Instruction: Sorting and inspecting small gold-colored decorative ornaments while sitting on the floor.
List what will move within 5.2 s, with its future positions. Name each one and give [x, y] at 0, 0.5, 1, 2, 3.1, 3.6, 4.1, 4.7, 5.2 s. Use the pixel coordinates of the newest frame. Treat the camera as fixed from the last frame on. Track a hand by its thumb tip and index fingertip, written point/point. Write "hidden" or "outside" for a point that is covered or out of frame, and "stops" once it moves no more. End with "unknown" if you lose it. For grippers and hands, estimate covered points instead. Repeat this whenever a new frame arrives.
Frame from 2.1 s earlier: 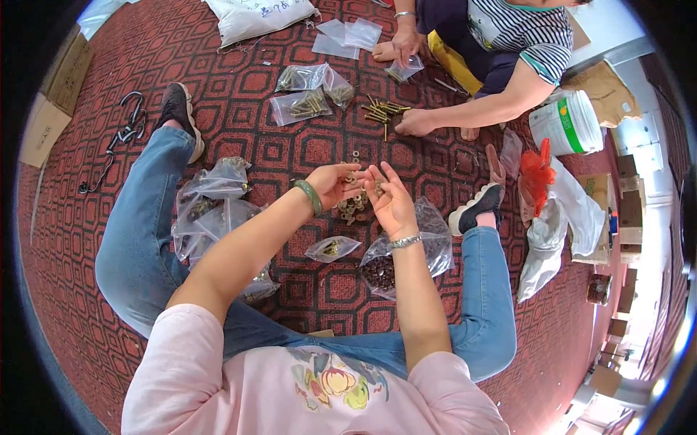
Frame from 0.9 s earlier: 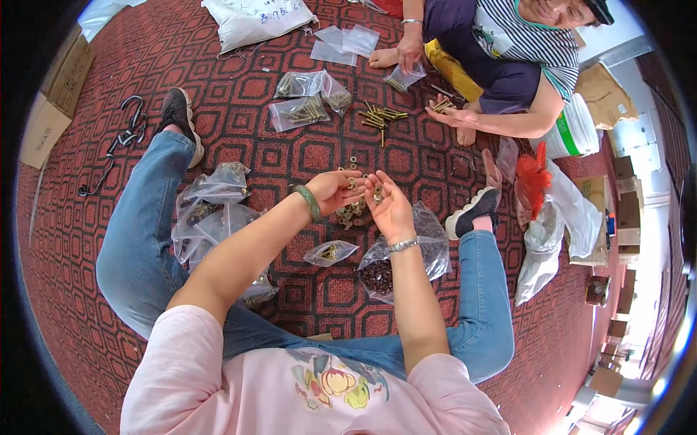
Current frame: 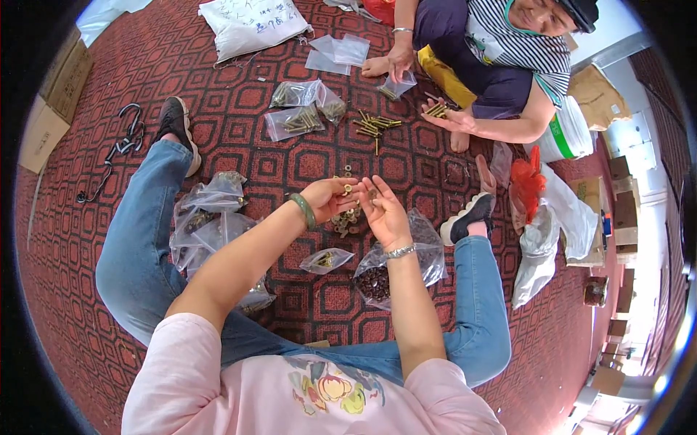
handful of gold ring washers: [359, 192] [360, 194] [359, 201] [361, 200] [354, 200] [350, 201] [347, 213] [350, 210] [338, 182]
left hand: [345, 189]/[356, 182] [344, 189]/[355, 181] [349, 189]/[359, 188] [354, 190]/[361, 191] [351, 187]/[357, 188] [350, 190]/[360, 188] [357, 193]/[369, 191] [362, 187]/[370, 188] [358, 181]/[364, 184]
right hand: [375, 201]/[375, 177] [379, 196]/[375, 179] [370, 196]/[367, 181] [373, 207]/[371, 182] [367, 194]/[359, 181] [363, 203]/[364, 191] [356, 207]/[351, 198] [356, 205]/[356, 199] [357, 187]/[349, 179]

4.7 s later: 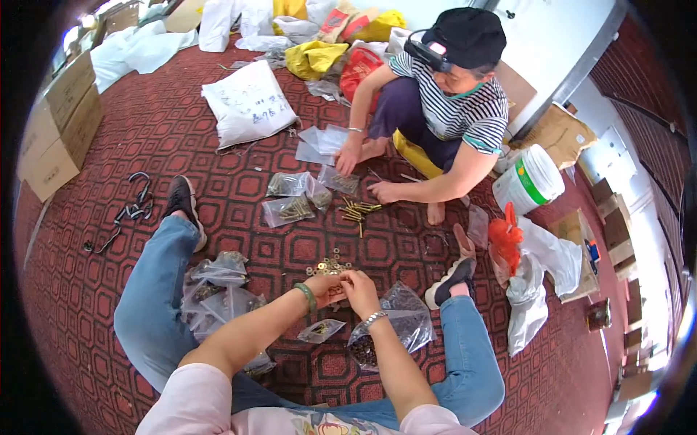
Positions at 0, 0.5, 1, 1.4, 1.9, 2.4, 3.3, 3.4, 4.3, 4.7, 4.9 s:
handful of gold ring washers: [337, 287] [323, 264] [332, 222] [346, 268] [359, 288] [350, 296] [353, 282] [355, 280] [357, 284] [349, 272] [352, 272]
left hand: [345, 266]/[351, 267] [340, 261]/[346, 264] [344, 216]/[352, 219] [342, 266]/[348, 266] [360, 284]/[366, 283] [353, 290]/[358, 289] [357, 273]/[366, 271] [358, 273]/[368, 270] [355, 275]/[363, 268] [351, 265]/[358, 259] [352, 265]/[358, 259]
right hand: [342, 282]/[340, 277] [339, 266]/[333, 260] [408, 196]/[413, 183] [402, 248]/[395, 235] [368, 286]/[363, 278] [359, 289]/[357, 286] [364, 276]/[362, 275] [364, 276]/[361, 274] [358, 283]/[356, 277] [382, 254]/[376, 251] [391, 246]/[381, 242]

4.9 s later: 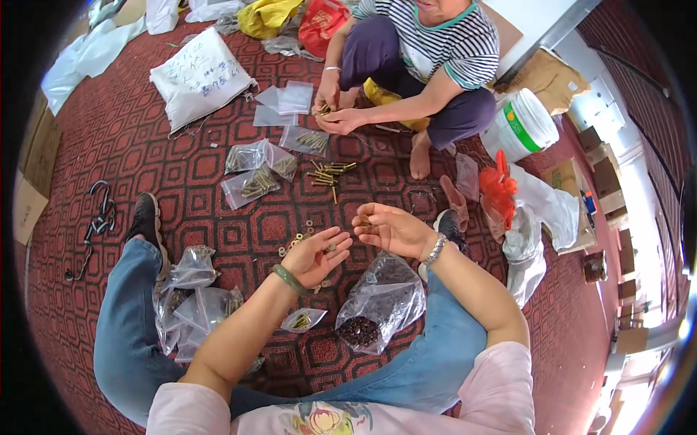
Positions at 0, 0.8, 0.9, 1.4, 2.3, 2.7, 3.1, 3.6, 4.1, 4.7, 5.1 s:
handful of gold ring washers: [330, 249] [309, 248] [297, 245] [289, 250] [313, 198] [240, 196] [279, 193] [271, 215] [264, 236] [276, 230] [333, 276]
left hand: [329, 240]/[338, 229] [299, 232]/[306, 230] [291, 230]/[296, 231] [292, 239]/[297, 244] [319, 196]/[312, 205] [274, 184]/[273, 196] [299, 200]/[294, 199] [292, 203]/[290, 206] [264, 214]/[264, 226] [273, 209]/[272, 221] [337, 252]/[347, 259]
right hand: [372, 216]/[360, 211] [307, 250]/[302, 244] [313, 224]/[311, 225] [376, 214]/[377, 201] [347, 206]/[345, 195] [337, 207]/[335, 198] [372, 209]/[373, 198] [271, 203]/[258, 181] [388, 186]/[389, 183] [382, 140]/[388, 134] [348, 287]/[346, 277]

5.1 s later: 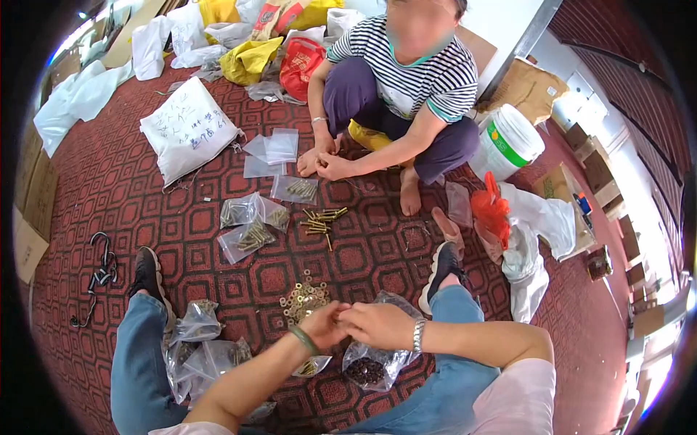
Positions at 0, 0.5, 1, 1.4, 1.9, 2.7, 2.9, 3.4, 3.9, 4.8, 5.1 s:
handful of gold ring washers: [337, 322] [343, 322] [342, 324] [341, 306] [295, 275] [321, 290] [310, 288] [328, 303] [345, 317] [346, 318] [352, 312]
left hand: [338, 299]/[349, 305] [342, 303]/[356, 306] [343, 305]/[355, 308] [334, 289]/[343, 291] [288, 260]/[286, 266] [317, 271]/[323, 273] [301, 270]/[310, 272] [305, 286]/[314, 287] [344, 299]/[352, 299] [349, 302]/[361, 295] [348, 302]/[361, 294]
right hand: [351, 333]/[349, 323] [356, 325]/[353, 317] [354, 326]/[352, 318] [477, 209]/[469, 203] [313, 205]/[307, 169] [554, 202]/[526, 205] [409, 163]/[360, 176] [235, 275]/[226, 251] [354, 324]/[348, 313] [362, 306]/[357, 302] [372, 302]/[362, 296]

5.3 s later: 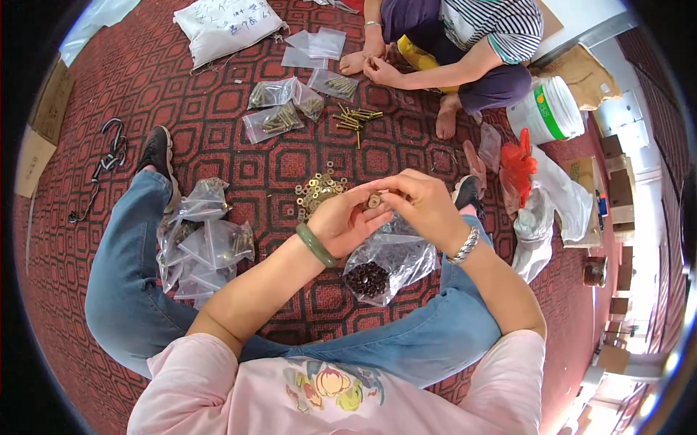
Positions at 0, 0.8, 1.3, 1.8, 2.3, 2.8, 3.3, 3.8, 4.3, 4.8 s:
handful of gold ring washers: [375, 200] [373, 212] [381, 201] [384, 193] [382, 203] [370, 201] [379, 195] [366, 182] [378, 190] [390, 192]
left hand: [369, 191]/[384, 186] [376, 200]/[392, 191] [380, 189]/[394, 178] [374, 193]/[387, 183] [376, 194]/[394, 191] [368, 194]/[388, 192] [372, 196]/[390, 185] [353, 182]/[366, 168] [359, 189]/[371, 176] [360, 181]/[372, 174]
right hand: [391, 201]/[381, 190] [382, 210]/[380, 204] [400, 189]/[398, 189] [416, 182]/[413, 179] [399, 202]/[394, 196] [387, 201]/[382, 194] [411, 179]/[408, 174] [398, 188]/[391, 181] [402, 191]/[393, 186] [413, 175]/[395, 169]

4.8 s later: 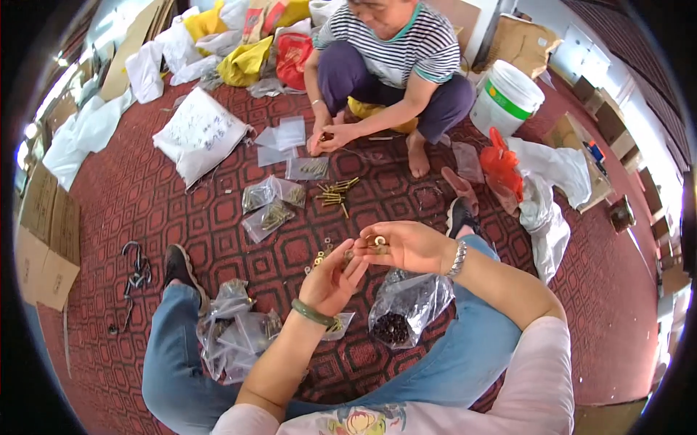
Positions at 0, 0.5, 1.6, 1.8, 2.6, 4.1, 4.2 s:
handful of gold ring washers: [370, 245] [370, 242] [365, 250] [359, 257] [357, 265] [350, 265] [364, 262]
left hand: [343, 244]/[353, 235] [342, 245]/[352, 236] [354, 249]/[359, 247] [354, 252]/[360, 249] [350, 253]/[359, 248] [350, 244]/[361, 235] [359, 249]/[368, 242]
right hand: [380, 225]/[364, 225] [385, 238]/[363, 229] [369, 247]/[354, 244] [368, 253]/[352, 250] [369, 256]/[351, 256] [409, 207]/[407, 205] unknown

